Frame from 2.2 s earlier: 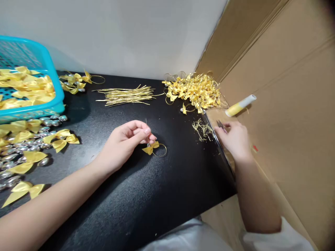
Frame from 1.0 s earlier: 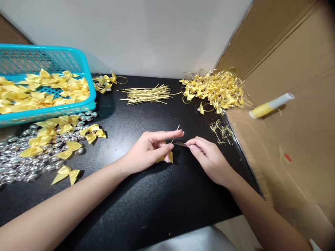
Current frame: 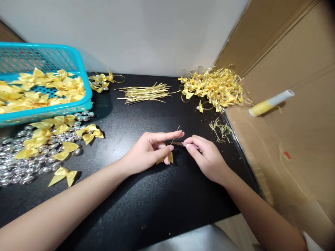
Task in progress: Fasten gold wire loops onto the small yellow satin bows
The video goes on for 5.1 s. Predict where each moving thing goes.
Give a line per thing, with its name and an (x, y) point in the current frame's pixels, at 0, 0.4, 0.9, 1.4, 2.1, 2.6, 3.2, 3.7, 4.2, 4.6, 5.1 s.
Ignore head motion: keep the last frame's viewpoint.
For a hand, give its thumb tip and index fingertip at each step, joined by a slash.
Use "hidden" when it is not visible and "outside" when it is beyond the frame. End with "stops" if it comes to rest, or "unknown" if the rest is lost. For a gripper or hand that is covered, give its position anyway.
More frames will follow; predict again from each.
yellow satin bow with gold wire loop and silver bead: (168, 158) (169, 158) (169, 160) (168, 167) (171, 165) (169, 164) (166, 166) (167, 166) (166, 168) (167, 167) (168, 151)
pink thread snips: (186, 145) (184, 146) (245, 127) stops
left hand: (175, 149)/(182, 134) (175, 150)/(182, 133) (177, 152)/(182, 134) (178, 160)/(186, 141) (179, 154)/(177, 119) (176, 151)/(175, 116) (176, 155)/(175, 114) (176, 150)/(174, 116) (178, 153)/(181, 122) (178, 150)/(181, 128) (177, 151)/(175, 146)
right hand: (186, 145)/(183, 150) (186, 146)/(184, 152) (243, 127)/(244, 127) (185, 154)/(176, 152) (270, 129)/(270, 131) (263, 139)/(262, 139) (169, 159)/(168, 155) (170, 154)/(170, 150) (172, 155)/(174, 156) (173, 154)/(175, 158) (180, 149)/(181, 153)

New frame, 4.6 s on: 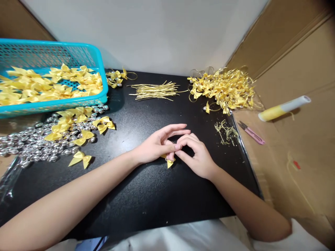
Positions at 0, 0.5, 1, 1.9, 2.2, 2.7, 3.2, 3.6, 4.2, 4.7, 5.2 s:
yellow satin bow with gold wire loop and silver bead: (169, 162) (171, 147) (176, 150) (177, 146) (175, 147) (173, 145) stops
left hand: (181, 147)/(186, 126) (180, 148)/(178, 142) (180, 147)/(176, 137) (178, 145)/(177, 141) (178, 144)/(175, 142) (174, 142)/(170, 141) (174, 142)/(175, 142) (175, 141)/(174, 144) (176, 139)/(173, 144) stops
right hand: (176, 150)/(178, 154) (183, 146)/(184, 150) (183, 143)/(183, 148) (183, 141)/(184, 139) (177, 142)/(179, 142) (175, 140)/(178, 144) (176, 139)/(180, 143) (177, 139)/(180, 143) (178, 139)/(179, 142) (179, 138)/(179, 143) (176, 139)/(179, 142)

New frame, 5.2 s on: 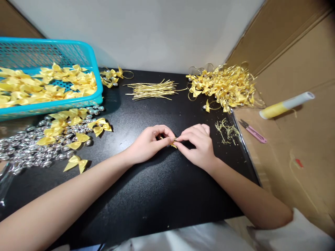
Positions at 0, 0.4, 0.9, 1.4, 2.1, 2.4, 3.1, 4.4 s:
left hand: (176, 139)/(173, 143) (176, 140)/(174, 144) (176, 141)/(175, 143) (176, 141)/(174, 142) (172, 139)/(172, 140) (173, 143)/(172, 140) (168, 139)/(167, 142) (171, 142)/(172, 139)

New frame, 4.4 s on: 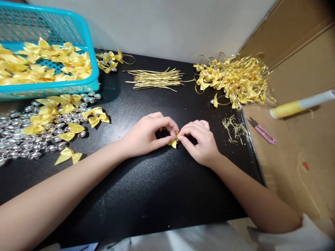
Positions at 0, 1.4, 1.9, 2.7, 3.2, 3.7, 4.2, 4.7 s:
yellow satin bow with gold wire loop and silver bead: (174, 141) (174, 141) (175, 142) (177, 142) (178, 144) (178, 144) (180, 146) (185, 151)
left hand: (175, 137)/(176, 135) (173, 137)/(170, 135) (174, 138)/(171, 135) (172, 137)/(173, 134) (179, 140)/(175, 139) (177, 138)/(175, 140) (178, 142)/(176, 136) (183, 146)/(178, 140)

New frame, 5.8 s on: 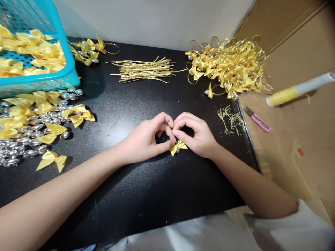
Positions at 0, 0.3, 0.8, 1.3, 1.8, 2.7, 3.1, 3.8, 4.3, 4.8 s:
left hand: (176, 143)/(173, 133) (176, 143)/(172, 133) (172, 144)/(173, 133) (174, 146)/(167, 135) (173, 147)/(167, 136) (176, 148)/(168, 138) (174, 146)/(170, 137) (177, 143)/(167, 135) (176, 138)/(174, 140) (179, 142)/(182, 143)
right hand: (174, 132)/(177, 136) (175, 132)/(176, 136) (174, 131)/(177, 136) (173, 131)/(176, 136) (174, 131)/(175, 136) (174, 128)/(176, 134) (175, 129)/(177, 134) (177, 125)/(179, 132) (242, 119)/(244, 114) (260, 119)/(258, 122)

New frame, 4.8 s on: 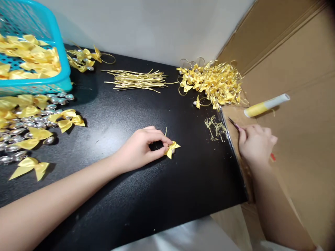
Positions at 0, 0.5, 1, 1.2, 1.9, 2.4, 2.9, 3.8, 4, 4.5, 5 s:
yellow satin bow with gold wire loop and silver bead: (172, 148) (173, 148) (173, 150) (173, 150) (173, 149) (174, 149) (170, 148) (170, 147) (172, 145) (162, 132) (162, 140)
pink thread snips: (237, 127) (183, 144) (180, 145) (180, 144) (179, 144) (201, 133) (222, 141) (249, 152) (250, 152) (256, 155) (256, 155)
left hand: (170, 148)/(172, 149) (170, 150)/(173, 148) (169, 150)/(173, 148) (169, 150)/(174, 147) (169, 151)/(174, 148) (169, 150)/(173, 144) (216, 127)/(225, 128) (167, 145)/(163, 141) (169, 142)/(166, 144) (135, 116)/(141, 128) (154, 132)/(148, 148)
right hand: (240, 128)/(239, 131) (188, 143)/(189, 146) (182, 144)/(189, 146) (182, 142)/(188, 145) (181, 142)/(187, 145) (202, 138)/(202, 138) unknown

